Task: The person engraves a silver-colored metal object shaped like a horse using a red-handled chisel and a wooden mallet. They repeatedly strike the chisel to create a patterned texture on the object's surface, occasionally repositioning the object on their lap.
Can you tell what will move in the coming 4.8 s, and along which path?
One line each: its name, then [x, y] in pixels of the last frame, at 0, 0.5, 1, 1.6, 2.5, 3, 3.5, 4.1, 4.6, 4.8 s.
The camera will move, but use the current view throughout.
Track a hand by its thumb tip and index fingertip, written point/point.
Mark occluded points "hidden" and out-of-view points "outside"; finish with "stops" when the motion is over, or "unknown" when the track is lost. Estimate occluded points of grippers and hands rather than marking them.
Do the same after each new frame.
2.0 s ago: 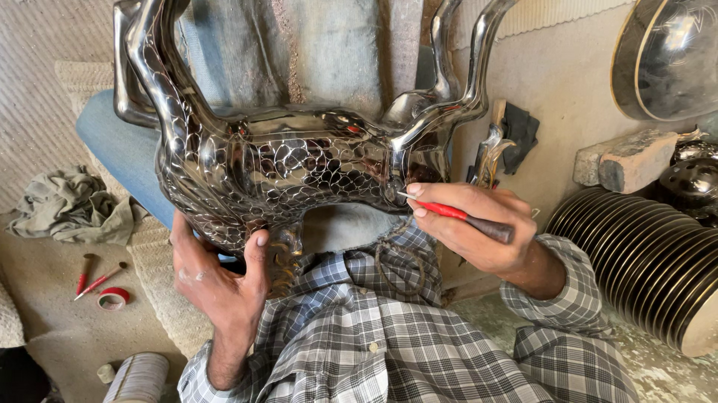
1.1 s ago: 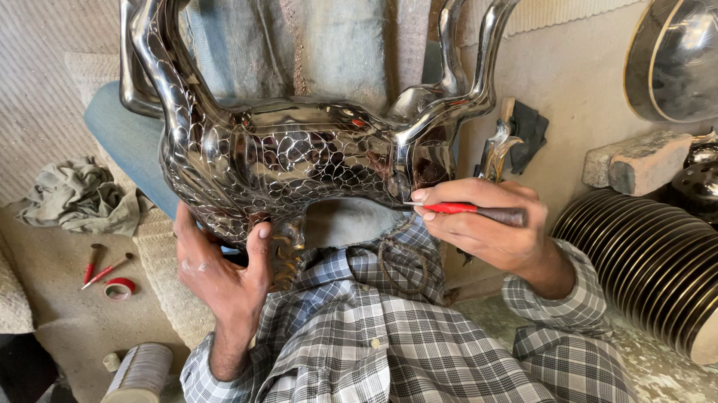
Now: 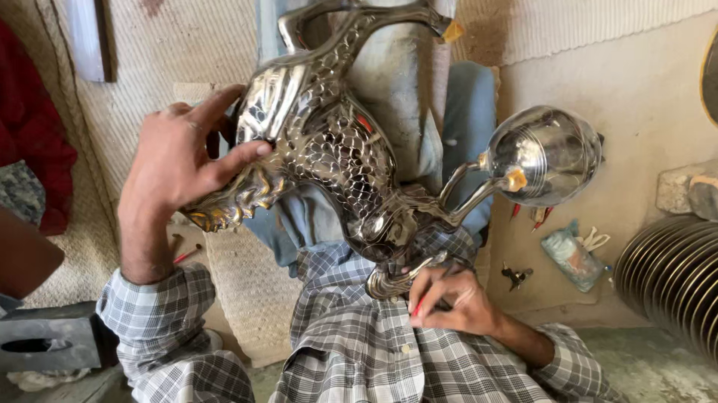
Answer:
silver metal horse statue: [334, 157] [338, 139] [317, 160] [318, 154] [335, 144] [332, 135] [337, 141] stops
red-handled chisel: [418, 307] [416, 237] [132, 265] [112, 240] [322, 288] [309, 258] [268, 267] [241, 50] [275, 38] [285, 65]
dark wooden mallet: hidden hidden hidden hidden hidden hidden hidden hidden [678, 203] [690, 188]
faded denim cushion: [387, 95] [387, 95] [387, 95] [387, 95] hidden hidden [407, 115] stops
left hand: [260, 150]/[240, 90] [401, 252]/[397, 218] [127, 253]/[122, 239] [129, 217]/[101, 216] [358, 306]/[350, 289] [350, 282]/[340, 266] [281, 251]/[286, 246] [285, 68]/[244, 37] [308, 52]/[240, 22] [316, 58]/[252, 40]
right hand: [415, 327]/[420, 318] [422, 258]/[417, 248] [562, 159]/[570, 112] [622, 176]/[586, 130] unknown

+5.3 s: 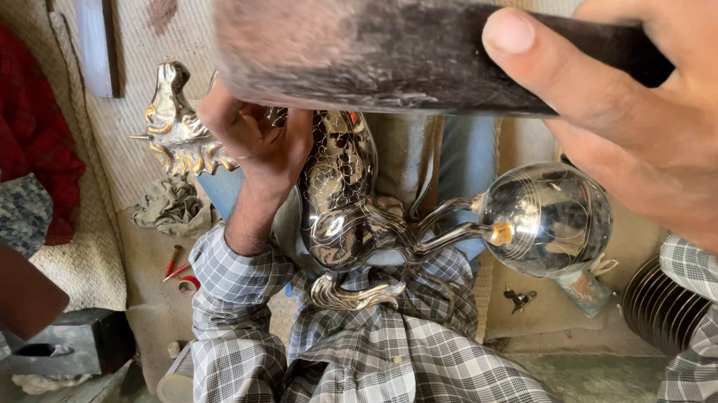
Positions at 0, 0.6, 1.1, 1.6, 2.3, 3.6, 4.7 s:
red-handled chisel: hidden hidden [339, 40] [373, 57] [360, 73] hidden [351, 56]
dark wooden mallet: [432, 56] [431, 52] [495, 36] [620, 42] [641, 53] [422, 58] [518, 42]
left hand: [301, 94]/[265, 77] [315, 74]/[289, 46] [333, 53]/[333, 9] [341, 72]/[384, 33] [336, 78]/[361, 52] [322, 110]/[238, 88] [337, 63]/[348, 29]
right hand: [550, 112]/[537, 74] [542, 65]/[477, 43] [568, 71]/[542, 2] [566, 66]/[595, 0] [577, 83]/[572, 31] [534, 98]/[453, 55] [610, 74]/outside

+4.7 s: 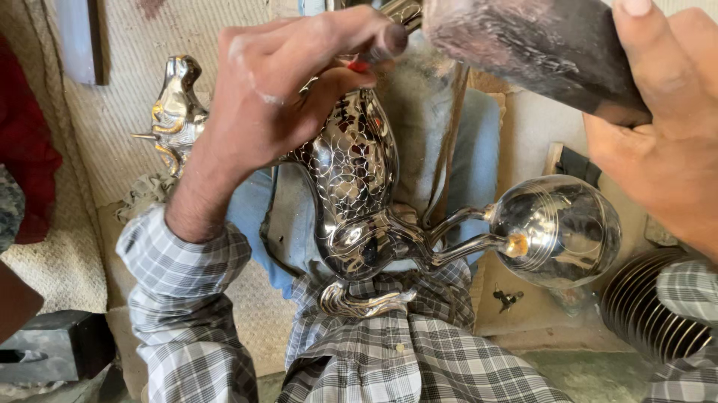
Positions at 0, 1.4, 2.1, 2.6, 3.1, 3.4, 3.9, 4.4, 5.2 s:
red-handled chisel: [368, 58] [374, 81] hidden hidden hidden hidden [368, 70] [362, 76] [313, 87]
dark wooden mallet: [536, 50] [526, 57] [443, 103] [450, 85] [444, 65] [451, 38] [542, 32] [508, 34] [429, 69]
left hand: [351, 64]/[368, 31] [349, 80]/[362, 52] [339, 109]/[284, 83] [342, 117]/[255, 89] [335, 125]/[279, 88] [320, 84]/[295, 56] [359, 80]/[365, 46] [358, 79]/[365, 47] [327, 119]/[308, 100]
right hand: [623, 86]/[625, 9] [603, 103]/[577, 52] [560, 120]/[474, 75] [563, 103]/[485, 51] [571, 79]/[477, 21] [599, 56]/outside [654, 70]/[647, 29] [624, 83]/[614, 31] [554, 93]/[504, 21]

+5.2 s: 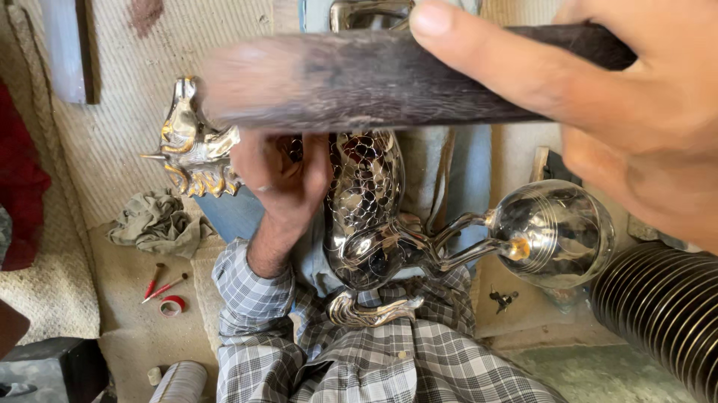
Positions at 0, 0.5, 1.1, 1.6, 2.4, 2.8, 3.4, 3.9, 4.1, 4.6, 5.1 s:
red-handled chisel: [296, 102] [266, 111] [416, 99] [429, 111] [416, 93] [428, 122] [392, 91] [332, 91] [346, 106] [397, 87] [429, 108]
dark wooden mallet: [409, 81] [572, 38] [575, 56] [514, 90] [570, 35] [646, 102] [552, 21] outside [454, 44] [667, 77] [646, 49]
left hand: [312, 130]/[292, 113] [305, 114]/[258, 91] [402, 110]/[445, 56] [408, 129]/[465, 73] [399, 118]/[448, 53] [385, 131]/[475, 91] [375, 103]/[414, 48] [354, 107]/[327, 47] [357, 119]/[336, 76] [371, 110]/[401, 46] [399, 128]/[462, 65]
right hand: [530, 99]/[479, 35] [579, 115]/[589, 36] [513, 119]/[547, 86] [531, 91]/[568, 70] [540, 87]/[609, 20] [557, 97]/[595, 81] [561, 89]/[589, 4] [568, 46]/outside [575, 61]/outside [605, 84]/[621, 85] [555, 112]/[593, 51]

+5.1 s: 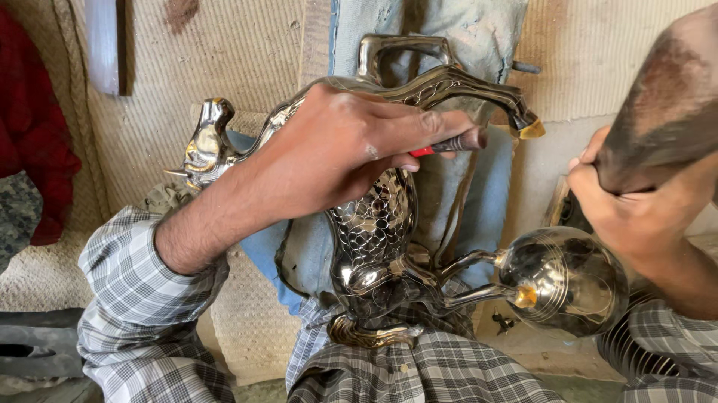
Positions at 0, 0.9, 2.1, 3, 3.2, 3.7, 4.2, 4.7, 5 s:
red-handled chisel: [435, 148] [437, 160] [365, 130] [406, 134] [420, 147] [433, 152] [440, 176] [410, 147] [373, 132]
dark wooden mallet: [662, 112] [560, 139] [530, 50] [689, 174] [563, 129] [606, 167] [703, 213] [560, 116] [600, 54]
left hand: [404, 161]/[471, 113] [376, 150]/[464, 127] [381, 146]/[356, 90] [404, 155]/[422, 98] [410, 148]/[448, 109] [393, 154]/[466, 131] [383, 162]/[459, 157] [391, 150]/[425, 115] [384, 148]/[375, 98]
right hand: [565, 157]/[606, 111] [592, 159]/[646, 131] [621, 99]/[620, 76] [672, 144]/[682, 148] [609, 172]/[638, 135] [589, 186]/[656, 160] [630, 191]/[654, 184] [623, 162]/[634, 98] [639, 131]/[638, 114]

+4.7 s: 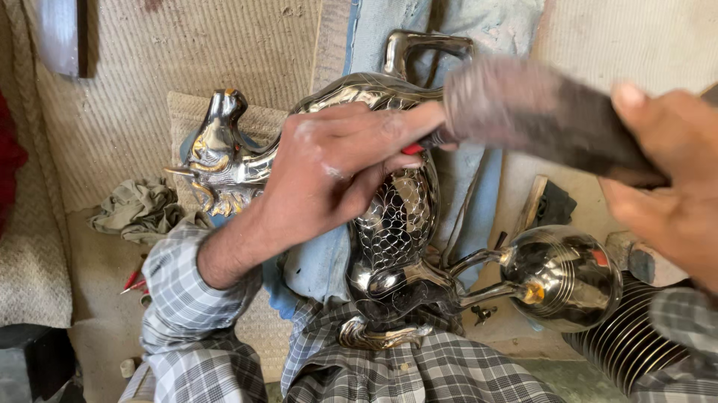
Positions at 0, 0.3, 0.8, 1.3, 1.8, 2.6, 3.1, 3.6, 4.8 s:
red-handled chisel: [420, 144] [385, 128] [392, 135] [427, 144] [408, 152] [345, 134] hidden hidden hidden
dark wooden mallet: [555, 118] [587, 60] [586, 50] [571, 134] [611, 121] [533, 87] [463, 113] [423, 145] [477, 143]
left hand: [397, 147]/[440, 113] [393, 145]/[392, 93] [397, 144]/[399, 105] [393, 154]/[442, 116] [389, 164]/[420, 125] [374, 137]/[323, 109] [352, 159]/[254, 157] [352, 152]/[272, 129] [361, 165]/[281, 137]
right hand: [611, 164]/[628, 103] [620, 135]/[620, 118] [627, 112]/[644, 79] [603, 192]/[644, 122] [626, 173]/[663, 137] [624, 128]/[631, 57] [583, 162]/[580, 83] [590, 174]/[540, 123] [582, 186]/[592, 125]

